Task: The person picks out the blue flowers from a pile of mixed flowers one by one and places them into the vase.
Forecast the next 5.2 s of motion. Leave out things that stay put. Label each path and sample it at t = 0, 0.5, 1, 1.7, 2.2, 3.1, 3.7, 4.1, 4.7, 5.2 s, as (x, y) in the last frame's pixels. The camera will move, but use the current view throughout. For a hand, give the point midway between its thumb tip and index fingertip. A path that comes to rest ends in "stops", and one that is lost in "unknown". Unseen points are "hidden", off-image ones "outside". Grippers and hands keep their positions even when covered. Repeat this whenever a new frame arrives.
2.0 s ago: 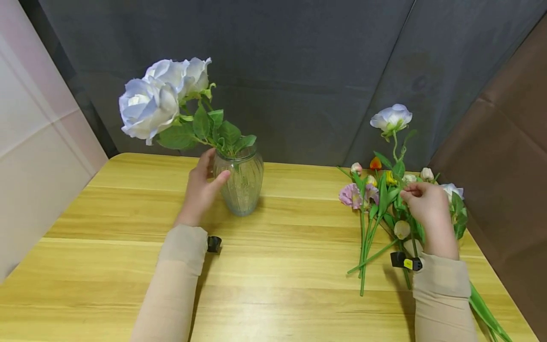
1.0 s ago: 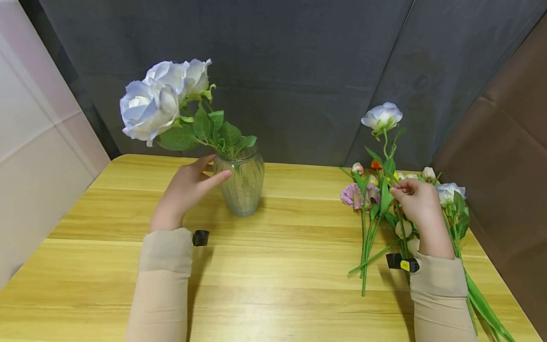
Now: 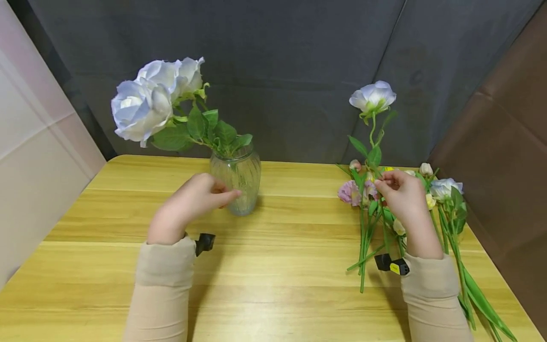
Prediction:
pale blue rose with stem: (373, 145) (348, 145) (325, 144) (287, 145) (282, 147) (278, 140) (233, 107) (179, 97) (137, 94) (82, 97)
left hand: (221, 201) (252, 201) (277, 192) (297, 197) (292, 198) (286, 195) (256, 166) (225, 150) (204, 143) (175, 137)
right hand: (363, 178) (343, 182) (324, 188) (300, 200) (294, 204) (289, 207) (287, 209) (286, 207) (275, 199) (258, 187)

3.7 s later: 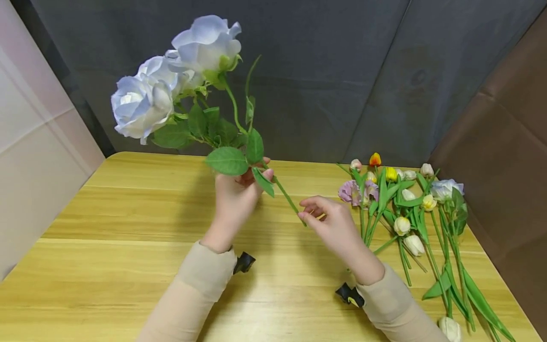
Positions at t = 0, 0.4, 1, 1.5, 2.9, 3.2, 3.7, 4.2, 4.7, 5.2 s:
pale blue rose with stem: (234, 105) (180, 94) (138, 90) (81, 93) (70, 115) (89, 107) (109, 106) (122, 102) (153, 96) (166, 99)
left hand: (258, 165) (226, 149) (205, 141) (176, 134) (142, 131) (166, 135) (183, 138) (191, 141) (202, 147) (209, 153)
right hand: (287, 209) (287, 207) (276, 199) (259, 186) (237, 179) stops

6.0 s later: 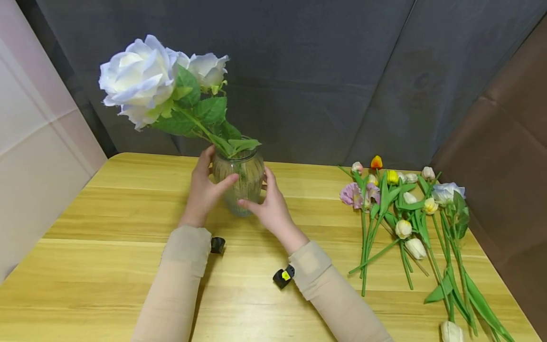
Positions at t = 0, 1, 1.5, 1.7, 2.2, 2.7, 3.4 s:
right hand: (240, 181) (247, 184) (263, 184) (274, 185) (312, 191) (352, 197) (406, 203)

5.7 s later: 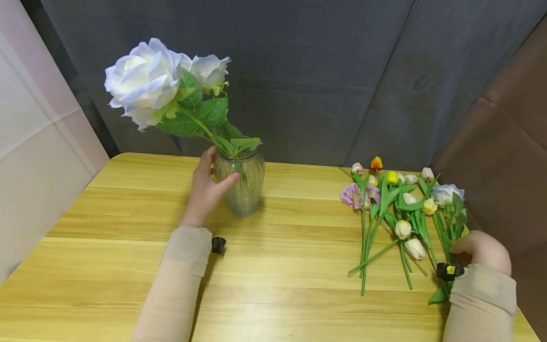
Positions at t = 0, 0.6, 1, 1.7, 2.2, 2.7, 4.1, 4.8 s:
pale blue rose with stem: hidden (453, 216) (449, 204) (443, 183) (431, 170) (424, 162) (399, 154) (385, 154)
left hand: (219, 158) (218, 158) (218, 158) (218, 158) (218, 159) (217, 158) (215, 181) (237, 197)

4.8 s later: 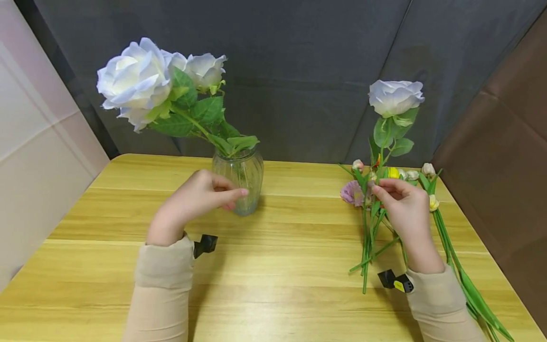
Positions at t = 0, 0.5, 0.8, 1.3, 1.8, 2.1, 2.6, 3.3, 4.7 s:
pale blue rose with stem: (384, 152) (369, 151) (370, 153) (363, 160) (358, 166) (354, 168) (345, 174) (328, 160) (259, 110)
left hand: (235, 197) (263, 197) (274, 193) (297, 206) (309, 215) (313, 221) (314, 225) (303, 217) (256, 171)
right hand: (362, 185) (349, 188) (341, 191) (329, 197) (323, 201) (320, 203) (314, 206) (310, 205) (300, 214)

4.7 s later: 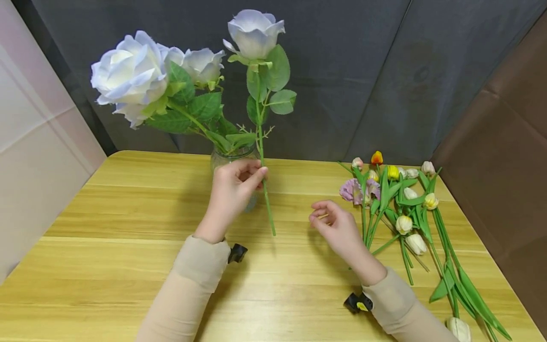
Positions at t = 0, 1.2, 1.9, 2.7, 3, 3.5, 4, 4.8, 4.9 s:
pale blue rose with stem: (168, 103) (168, 103) (143, 103) (119, 105) (110, 104) (88, 100) stops
pale blue rose with stem: (258, 106) (167, 80) (145, 85) (127, 88) (112, 85) (98, 83) (94, 85) (127, 84) (131, 85)
left hand: (255, 169) (210, 145) (201, 139) (189, 133) (182, 131) (163, 118) (155, 112) (192, 136) (195, 138)
right hand: (299, 212) (270, 182) (246, 169) (235, 166) stops

